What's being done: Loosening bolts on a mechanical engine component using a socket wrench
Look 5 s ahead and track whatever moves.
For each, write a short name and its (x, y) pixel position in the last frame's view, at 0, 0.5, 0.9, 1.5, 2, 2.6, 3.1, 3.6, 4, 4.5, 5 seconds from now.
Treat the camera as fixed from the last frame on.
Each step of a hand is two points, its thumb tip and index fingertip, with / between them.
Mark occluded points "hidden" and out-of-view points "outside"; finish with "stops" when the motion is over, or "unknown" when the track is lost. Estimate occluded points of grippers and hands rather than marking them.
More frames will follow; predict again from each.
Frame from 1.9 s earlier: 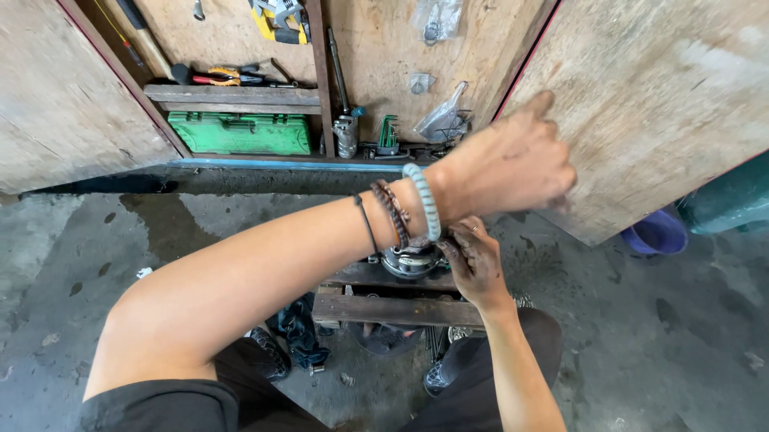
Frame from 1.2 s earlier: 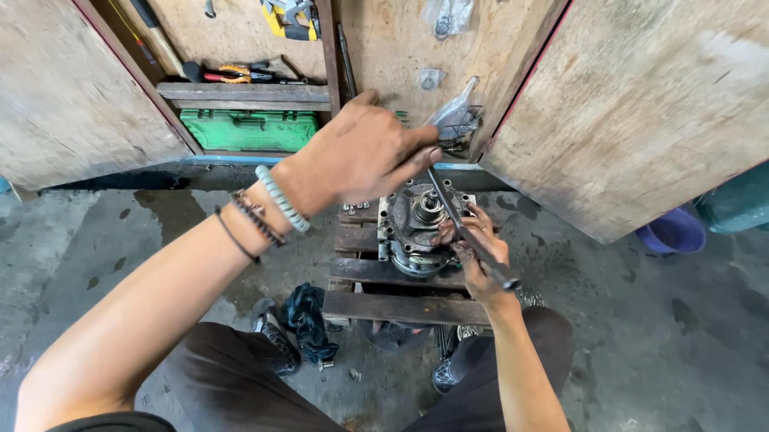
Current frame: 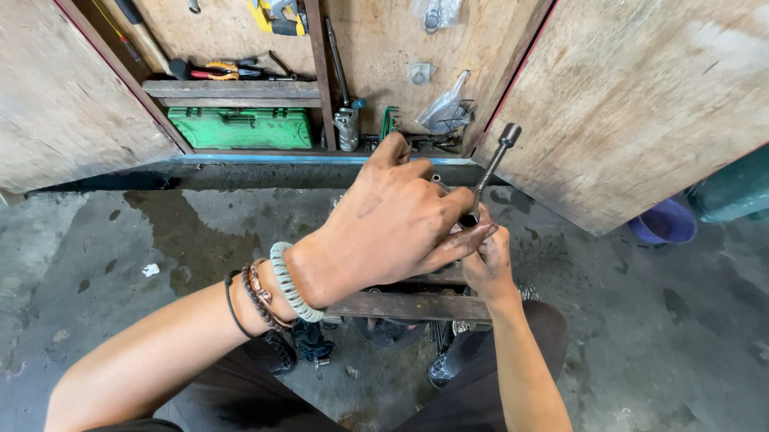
Y-shaped metal socket wrench: (476, 202) (543, 208) (535, 216) (530, 221) (531, 225) (516, 220) (525, 213) (528, 211) (531, 210) (531, 211) (540, 212)
small metal bolt: hidden hidden hidden hidden (299, 213) (317, 227) (318, 207) (345, 181) hidden hidden hidden
left hand: (482, 228)/(439, 213) (437, 258)/(441, 236) (440, 241)/(439, 231) (397, 218)/(402, 208) (310, 226)/(319, 204) (318, 232)/(330, 234) (318, 214)/(327, 205) (357, 182)/(358, 174) (372, 191)/(374, 180) (369, 197)/(372, 185) (351, 193)/(358, 171)
right hand: (463, 224)/(453, 207) (501, 226)/(491, 223) (492, 231)/(484, 230) (489, 235)/(479, 235) (486, 238)/(477, 238) (471, 233)/(468, 230) (476, 231)/(481, 223) (477, 230)/(483, 223) (478, 232)/(485, 223) (480, 232)/(486, 222) (486, 230)/(491, 222)

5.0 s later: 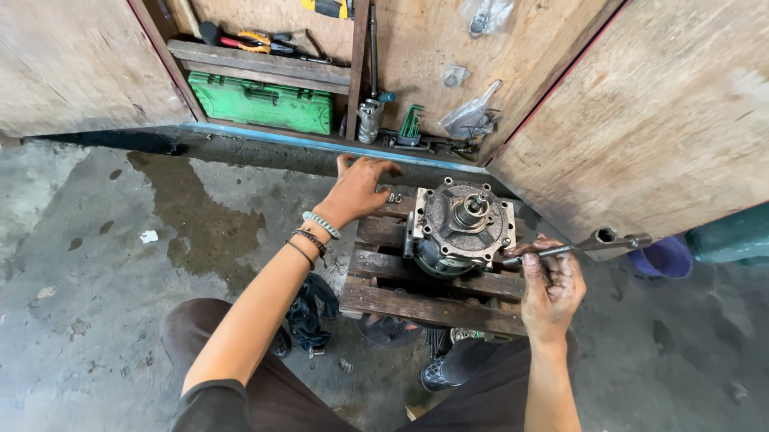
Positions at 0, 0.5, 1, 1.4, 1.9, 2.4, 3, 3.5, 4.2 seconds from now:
Y-shaped metal socket wrench: (589, 245) (579, 234) (524, 209) (516, 215) (531, 216) (527, 212) (523, 208) (529, 194) (507, 216)
left hand: (386, 195)/(397, 175) (392, 187)/(404, 169) (489, 193)/(533, 165) (494, 224)/(553, 189) (526, 245)/(542, 235) (582, 207)/(584, 193) (493, 160)/(464, 169) (549, 254)/(553, 249) (564, 140)/(551, 129)
right hand: (529, 254)/(534, 247) (534, 242)/(537, 234) (509, 231)/(510, 220) (501, 234)/(499, 224) (505, 240)/(501, 241) (500, 239)/(498, 244) (498, 242)/(492, 227) (504, 250)/(500, 244) (504, 254)/(491, 228)

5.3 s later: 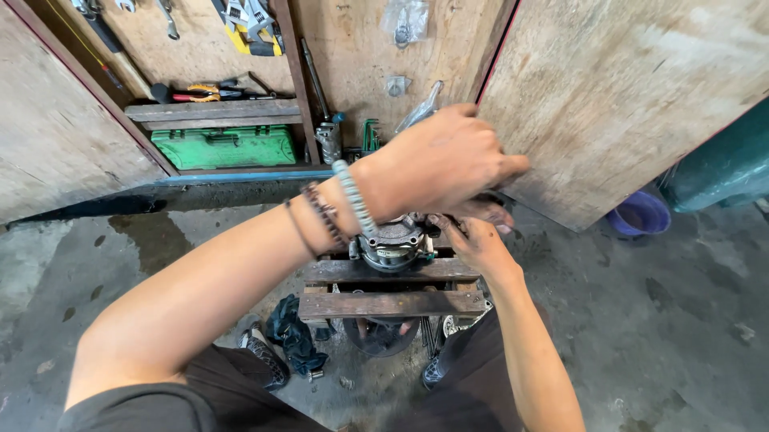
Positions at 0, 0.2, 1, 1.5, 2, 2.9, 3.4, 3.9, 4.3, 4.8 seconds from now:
Y-shaped metal socket wrench: (487, 199) (476, 200) (434, 202) (439, 198) (495, 212) (422, 206) (435, 201) (436, 192) (465, 151) (498, 201)
left hand: (510, 221)/(491, 174) (530, 194)/(515, 161) (421, 132)/(388, 134) (390, 215)/(369, 204) (512, 230)/(482, 188) (427, 118)/(401, 123) (395, 149)/(385, 139) (424, 209)/(390, 218) (506, 194)/(467, 193) (505, 214)/(488, 174)
right hand: (443, 220)/(458, 239) (429, 212)/(437, 227) (434, 227)/(427, 217) (424, 212)/(427, 227) (443, 218)/(444, 232) (439, 229)/(430, 208) (434, 219)/(431, 218) (441, 214)/(432, 218) (442, 217)/(435, 227) (435, 222)/(431, 222)

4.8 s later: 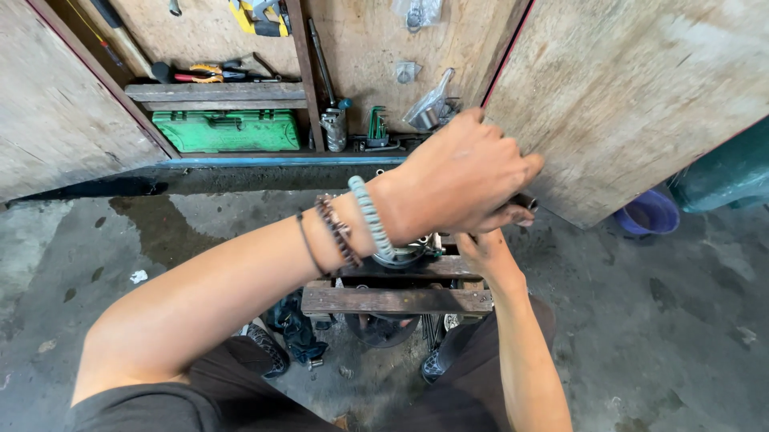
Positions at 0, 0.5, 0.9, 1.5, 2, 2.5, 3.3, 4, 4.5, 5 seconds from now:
Y-shaped metal socket wrench: (511, 199) (453, 193) (453, 192) (457, 201) (466, 170) (455, 197) (457, 202) (512, 186) (456, 198) (461, 193)
left hand: (520, 214)/(504, 172) (495, 115)/(488, 107) (443, 136)/(392, 142) (443, 234)/(420, 217) (554, 187)/(546, 152) (468, 108)/(438, 103) (452, 229)/(417, 218) (548, 205)/(528, 180) (491, 114)/(464, 107) (415, 177)/(379, 180)
right hand: (443, 218)/(439, 218) (452, 229)/(437, 218) (443, 222)/(436, 217) (456, 221)/(444, 225) (441, 214)/(436, 221) (446, 226)/(438, 218) (458, 229)/(444, 205) (443, 222)/(434, 219) (445, 232)/(438, 225) (444, 224)/(438, 222)

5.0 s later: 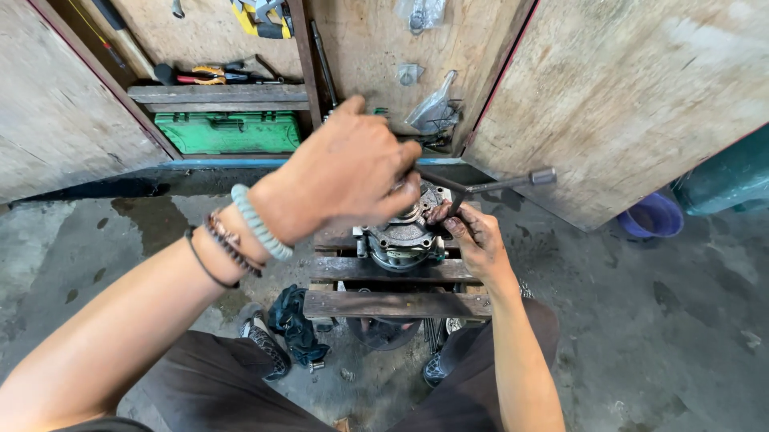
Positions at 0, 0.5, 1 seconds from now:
Y-shaped metal socket wrench: (461, 191) (500, 186) (454, 189)
left hand: (415, 175)/(380, 178) (522, 228)/(475, 190) (543, 146)/(534, 129)
right hand: (444, 222)/(439, 220) (465, 222)/(464, 229) (450, 224)/(442, 214)

